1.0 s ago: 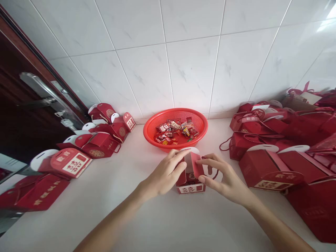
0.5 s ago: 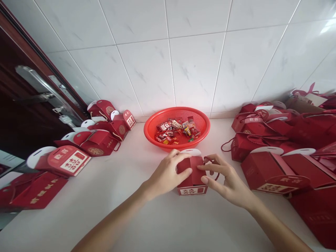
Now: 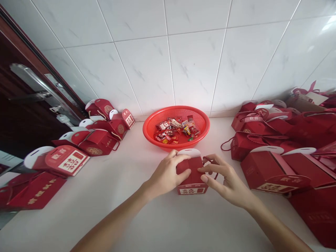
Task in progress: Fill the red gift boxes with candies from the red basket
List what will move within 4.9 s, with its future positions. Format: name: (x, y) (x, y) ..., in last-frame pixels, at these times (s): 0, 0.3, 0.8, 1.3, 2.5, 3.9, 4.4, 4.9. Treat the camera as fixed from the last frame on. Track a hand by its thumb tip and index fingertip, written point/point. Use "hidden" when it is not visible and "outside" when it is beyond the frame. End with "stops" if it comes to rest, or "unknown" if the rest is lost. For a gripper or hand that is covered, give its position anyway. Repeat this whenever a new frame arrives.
red gift box with cream double-happiness label: (191, 176) (191, 176) (191, 176) (191, 176) (191, 181) (193, 186) (196, 181) (206, 169)
left hand: (188, 170)/(191, 157) (188, 171)/(191, 158) (187, 171)/(191, 158) (187, 168)/(191, 158) (184, 168)/(183, 180) (190, 155)/(194, 150) (203, 154)/(205, 143) (202, 169)/(199, 146)
right hand: (201, 175)/(197, 173) (202, 176)/(198, 176) (202, 174)/(199, 177) (202, 174)/(197, 170) (196, 174)/(196, 172) (190, 163)/(188, 161) (192, 155)/(190, 148) (202, 148)/(197, 141)

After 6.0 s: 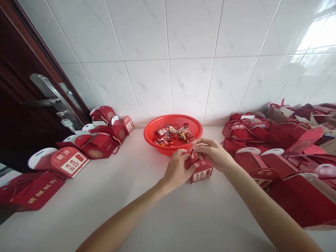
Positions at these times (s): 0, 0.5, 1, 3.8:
red gift box with cream double-happiness label: (200, 167) (200, 164) (213, 145) hidden
left hand: (193, 164)/(194, 161) (196, 172)/(188, 150) (191, 178)/(192, 173) unknown
right hand: (193, 149)/(192, 145) (199, 148)/(196, 141) (220, 122)/(213, 118) (169, 187)/(173, 179)

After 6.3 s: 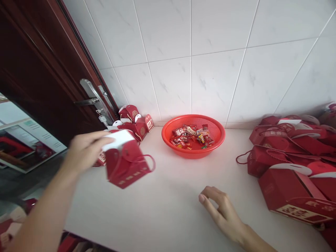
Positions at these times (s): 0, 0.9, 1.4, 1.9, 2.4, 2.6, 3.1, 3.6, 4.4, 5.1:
red gift box with gold lettering and white interior: (126, 162) (202, 175) (201, 182) (198, 183) (197, 183) (198, 184) (197, 182) (195, 179) (194, 176) (192, 174)
left hand: (112, 139)/(112, 139) (197, 160)/(203, 161) (195, 165)/(192, 171) (183, 189)/(195, 162) (184, 193)/(194, 164) (185, 197)/(195, 165) (187, 194)/(188, 167) (184, 191)/(185, 165) (184, 187)/(183, 161) (176, 148)/(174, 146)
right hand: (201, 193)/(208, 209) (207, 173)/(210, 170) (223, 168)/(217, 162) (219, 173)/(205, 169) (220, 175)/(219, 189) (215, 179)/(220, 194) (213, 181)/(211, 167) (209, 177)/(208, 164) (208, 173)/(206, 162) (225, 161)/(216, 159)

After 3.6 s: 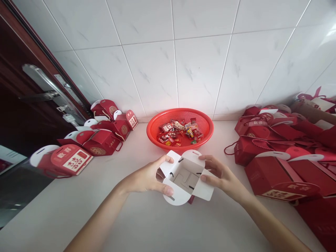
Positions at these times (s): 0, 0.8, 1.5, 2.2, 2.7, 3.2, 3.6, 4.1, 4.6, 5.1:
left hand: (175, 196)/(175, 165) (174, 190)/(172, 160) (163, 148)/(161, 145) (168, 148)/(173, 139) (176, 147)/(173, 141) (174, 125)/(172, 124) (175, 131)/(172, 132) (195, 127)/(194, 125) (187, 130)/(185, 129) (192, 138)/(196, 133)
right hand: (201, 175)/(198, 161) (199, 171)/(197, 159) (215, 157)/(206, 155) (207, 160)/(204, 163) (205, 163)/(203, 166) (205, 164)/(203, 167) stops

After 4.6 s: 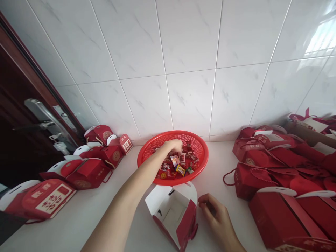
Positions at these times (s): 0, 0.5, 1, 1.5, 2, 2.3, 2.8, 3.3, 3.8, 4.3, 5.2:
bunch of dark red candy packets: hidden hidden hidden hidden (182, 152) (193, 148) (219, 180) (227, 191) (223, 204) (219, 205) (217, 208)
pale pink candy packet: (175, 160) (175, 160) (175, 160) (175, 160) (175, 160) (175, 160) (175, 160) (175, 160) (175, 160) (176, 163) (179, 171)
left hand: (183, 156)/(181, 153) (188, 164)/(194, 158) (192, 153)/(185, 153) (184, 158)/(183, 154) (182, 158)/(186, 155) (190, 154)/(197, 147) (221, 190)/(231, 184) (216, 192)/(223, 172) (220, 199)/(224, 188) (208, 180)/(213, 167) (177, 174)/(175, 168)
right hand: (201, 203)/(198, 207) (201, 202)/(199, 207) (202, 203)/(198, 207) (202, 203)/(199, 208) (202, 203)/(199, 207) (201, 199)/(199, 202) (230, 188)/(227, 191) (242, 185)/(242, 193) (223, 191)/(224, 197) (217, 193)/(218, 201) (216, 196)/(215, 201)

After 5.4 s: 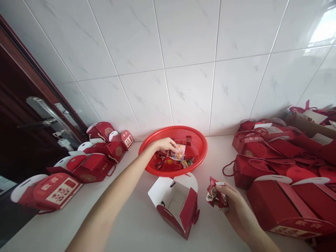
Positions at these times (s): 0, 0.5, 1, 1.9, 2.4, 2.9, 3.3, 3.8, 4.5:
pale pink candy packet: (179, 151) (173, 136) (186, 151) stops
left hand: (179, 154)/(176, 152) (173, 136)/(171, 137) unknown
right hand: (215, 184)/(214, 190) (216, 185)/(214, 189) (214, 185)/(213, 188) (213, 187)/(210, 188) (217, 181)/(212, 187) (217, 181)/(211, 186) (217, 181)/(212, 185) (223, 179)/(215, 182) (218, 182)/(214, 188)

